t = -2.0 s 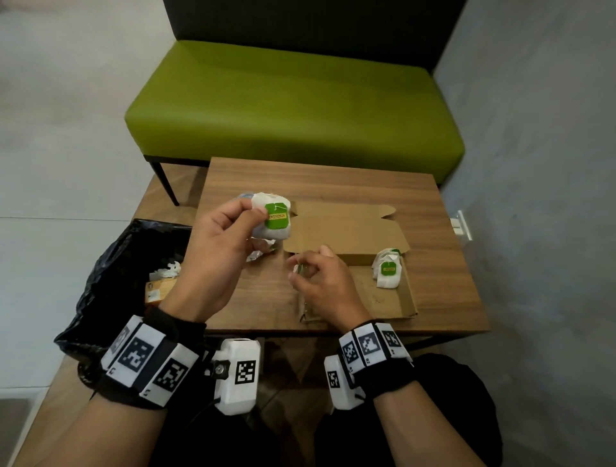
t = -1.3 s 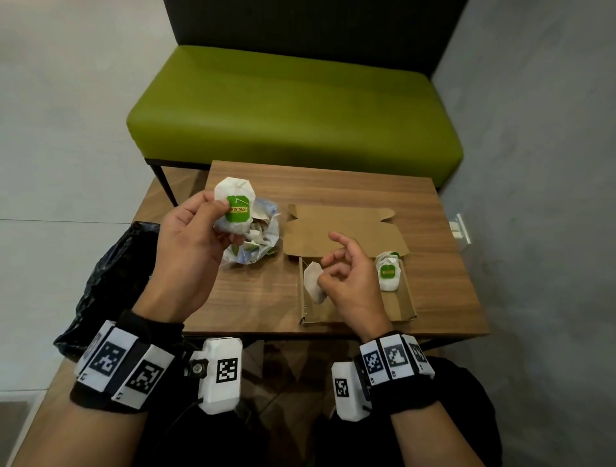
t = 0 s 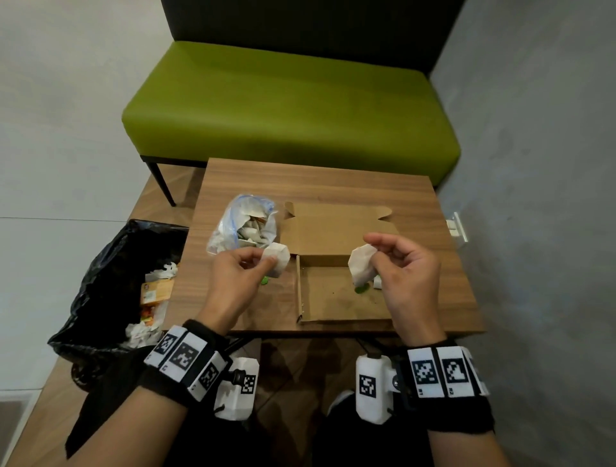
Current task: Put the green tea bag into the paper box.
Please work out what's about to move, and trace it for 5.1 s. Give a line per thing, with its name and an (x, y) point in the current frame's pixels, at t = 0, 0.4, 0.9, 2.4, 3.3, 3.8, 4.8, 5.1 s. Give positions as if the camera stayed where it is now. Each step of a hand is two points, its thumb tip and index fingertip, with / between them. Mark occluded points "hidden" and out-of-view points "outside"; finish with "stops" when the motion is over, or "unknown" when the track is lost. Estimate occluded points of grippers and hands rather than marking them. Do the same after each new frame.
white tea bag with green tag: (362, 264) (333, 274) (340, 275) (320, 264) (340, 307) (341, 317) (340, 300) (345, 303)
left hand: (275, 254)/(276, 258) (297, 252)/(286, 239) (340, 278)/(337, 270) (322, 255)/(312, 270) (340, 296)/(336, 305) (342, 303)/(336, 319) (339, 299)/(342, 295) (347, 305)/(347, 298)
right hand: (372, 254)/(366, 236) (342, 273)/(345, 255) (350, 278)/(357, 256) (324, 319)/(339, 272) (348, 274)/(335, 267) (345, 276)/(348, 268) (347, 295)/(347, 276) (350, 295)/(350, 282)

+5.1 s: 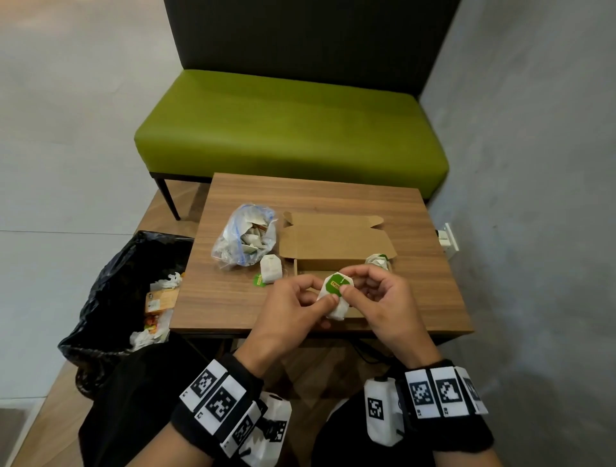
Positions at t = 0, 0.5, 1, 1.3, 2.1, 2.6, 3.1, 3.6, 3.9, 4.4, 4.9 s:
white tea bag with green tag: (270, 269) (270, 269) (270, 269) (270, 269) (270, 269) (282, 271) (281, 280) (273, 284) (269, 267) (296, 273) (301, 309)
white tea bag with green tag: (336, 295) (357, 277) (380, 290) (376, 282) (372, 269) (371, 278) stops
left hand: (337, 296)/(338, 291) (351, 306)/(340, 276) (335, 321)/(332, 304) (334, 324)/(331, 307) (266, 271)/(262, 281) (267, 272)/(270, 277) (271, 278)/(271, 279) (278, 287)/(271, 285) (272, 268)/(273, 265) (299, 260)/(305, 272) (310, 295)/(307, 306)
right hand: (341, 288)/(340, 276) (364, 274)/(359, 268) (382, 285)/(379, 281) (380, 276)/(375, 274) (361, 280)/(359, 270) (328, 292)/(326, 283) (293, 295)/(290, 291) (294, 294)/(291, 288) (301, 284)/(305, 254) (280, 288)/(280, 276) (305, 231)/(322, 208)

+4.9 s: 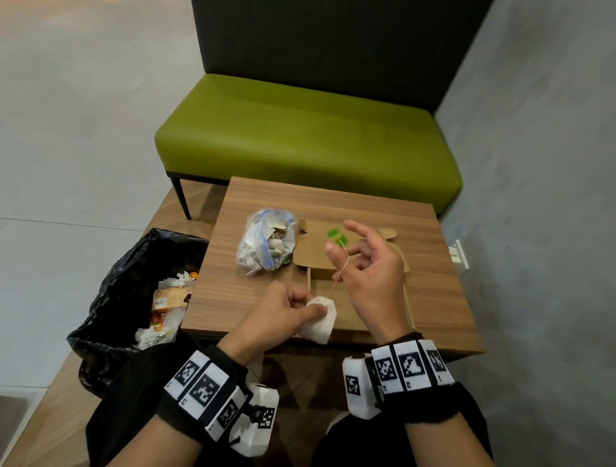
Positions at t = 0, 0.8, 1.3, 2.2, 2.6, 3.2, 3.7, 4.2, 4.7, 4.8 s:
white tea bag with green tag: (320, 320) (326, 261) (333, 287) (335, 329) (331, 324) (331, 326) (338, 321) (349, 307) (394, 307) (393, 311)
left hand: (327, 306)/(323, 317) (325, 250)/(330, 254) (334, 271)/(338, 279) (339, 310)/(335, 307) (334, 306)/(333, 311) (328, 303)/(337, 317) (336, 307)/(341, 308) (354, 316)/(353, 302) (342, 332)/(341, 315) (342, 333)/(340, 317)
right hand: (329, 243)/(345, 220) (332, 296)/(339, 268) (303, 333)/(309, 322) (348, 297)/(342, 284) (345, 290)/(345, 275) (338, 310)/(333, 300) (341, 305)/(341, 284) (361, 298)/(358, 293) (401, 302)/(397, 299) (398, 304)/(394, 301)

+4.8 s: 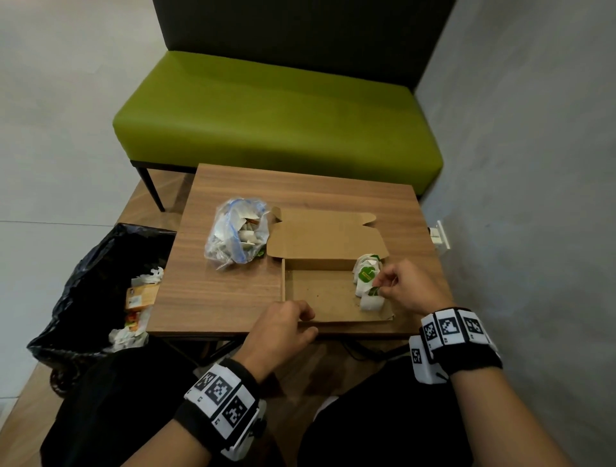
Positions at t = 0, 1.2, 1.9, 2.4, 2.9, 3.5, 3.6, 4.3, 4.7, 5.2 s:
white tea bag with green tag: (372, 299) (369, 287) stops
clear plastic bag of tea bags: (237, 231) (245, 228) (224, 247) (224, 244) (224, 229) (230, 221) stops
white tea bag with green tag: hidden hidden hidden hidden (251, 227) (277, 235) (276, 236) (260, 271) (280, 266) (295, 266)
white tea bag with green tag: hidden hidden hidden hidden hidden (247, 233) (251, 236) (255, 285) (257, 285) (240, 290)
white tea bag with green tag: hidden hidden hidden hidden hidden (241, 280) (226, 271) stops
left hand: (318, 326)/(316, 309) (235, 226)/(235, 214) (200, 246)/(208, 232) (220, 252)/(210, 227) (220, 241)/(202, 206) (233, 242)/(210, 202) (231, 246)/(210, 202) (249, 285)/(250, 258) (239, 272)/(243, 273) (262, 260)/(258, 260)
right hand: (377, 292)/(372, 289) (261, 259)/(258, 254) (219, 261)/(232, 249) (219, 255)/(226, 248) (243, 223)/(249, 225) (270, 230)/(269, 231) (268, 232)/(268, 234) (245, 276)/(257, 263) (268, 281)/(277, 254) (292, 262)/(298, 254)

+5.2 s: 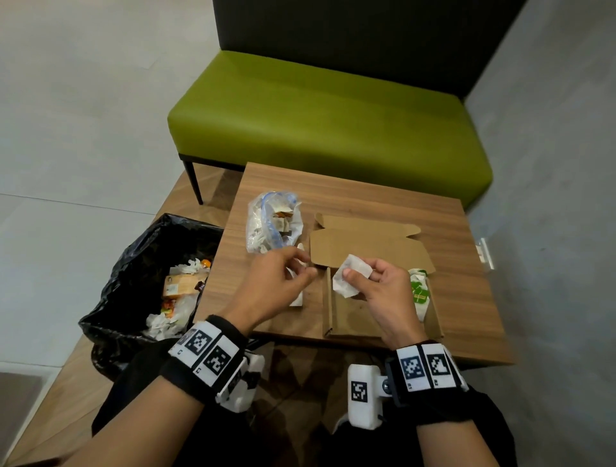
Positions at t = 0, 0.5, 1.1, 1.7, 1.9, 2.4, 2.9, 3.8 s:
white tea bag with green tag: (350, 275) (382, 293) (391, 297) (427, 313) stops
white tea bag with green tag: (296, 299) (296, 299) (296, 299) (296, 299) (296, 299) (296, 299) (295, 300) (334, 271)
white tea bag with green tag: (295, 282) (308, 281) stops
left hand: (315, 266)/(310, 265) (358, 283)/(365, 299) (372, 291)/(373, 284) (352, 319)/(352, 310) (351, 318)/(351, 312) (287, 272)/(287, 262) (290, 298)/(279, 288) (311, 246)/(312, 254)
right hand: (344, 270)/(350, 263) (356, 312)/(358, 299) (379, 285)/(375, 279) (420, 307)/(417, 302) (418, 304)/(414, 298) (416, 289)/(412, 281) (330, 302)/(329, 291) (319, 279)/(322, 272)

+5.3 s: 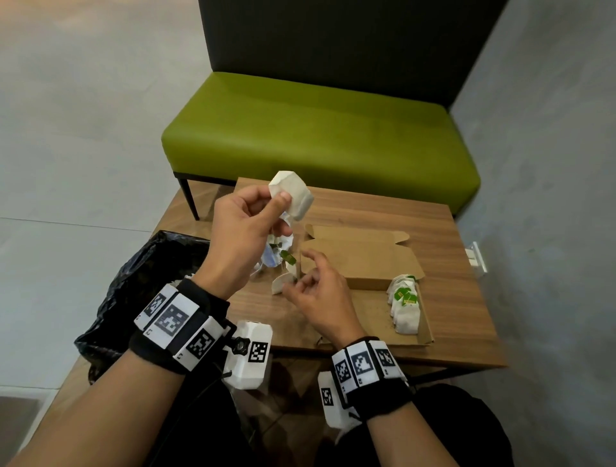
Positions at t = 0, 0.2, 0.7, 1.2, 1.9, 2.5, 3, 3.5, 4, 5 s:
white tea bag with green tag: (292, 195) (297, 182) (283, 161) (299, 185) (304, 197) (308, 220) (270, 209) (299, 214) (334, 200) (357, 186)
white tea bag with green tag: (283, 283) (275, 287) (281, 291) (285, 315) (313, 312) (334, 311) (331, 316) (328, 321) (326, 326) (341, 360)
left hand: (285, 194)/(288, 198) (289, 182)/(293, 188) (276, 163)/(278, 174) (292, 186)/(295, 194) (296, 197)/(306, 195) (301, 218)/(306, 217) (261, 207)/(270, 204) (291, 211)/(298, 208) (317, 198)/(318, 199) (326, 181)/(335, 175)
right hand: (281, 282)/(299, 247) (273, 273)/(284, 249) (276, 263)/(274, 272) (281, 273)/(275, 282) (312, 281)/(318, 293) (327, 274)/(323, 282) (358, 274)/(354, 284) (338, 289)/(341, 276) (320, 300)/(320, 308) (306, 327)/(310, 279)

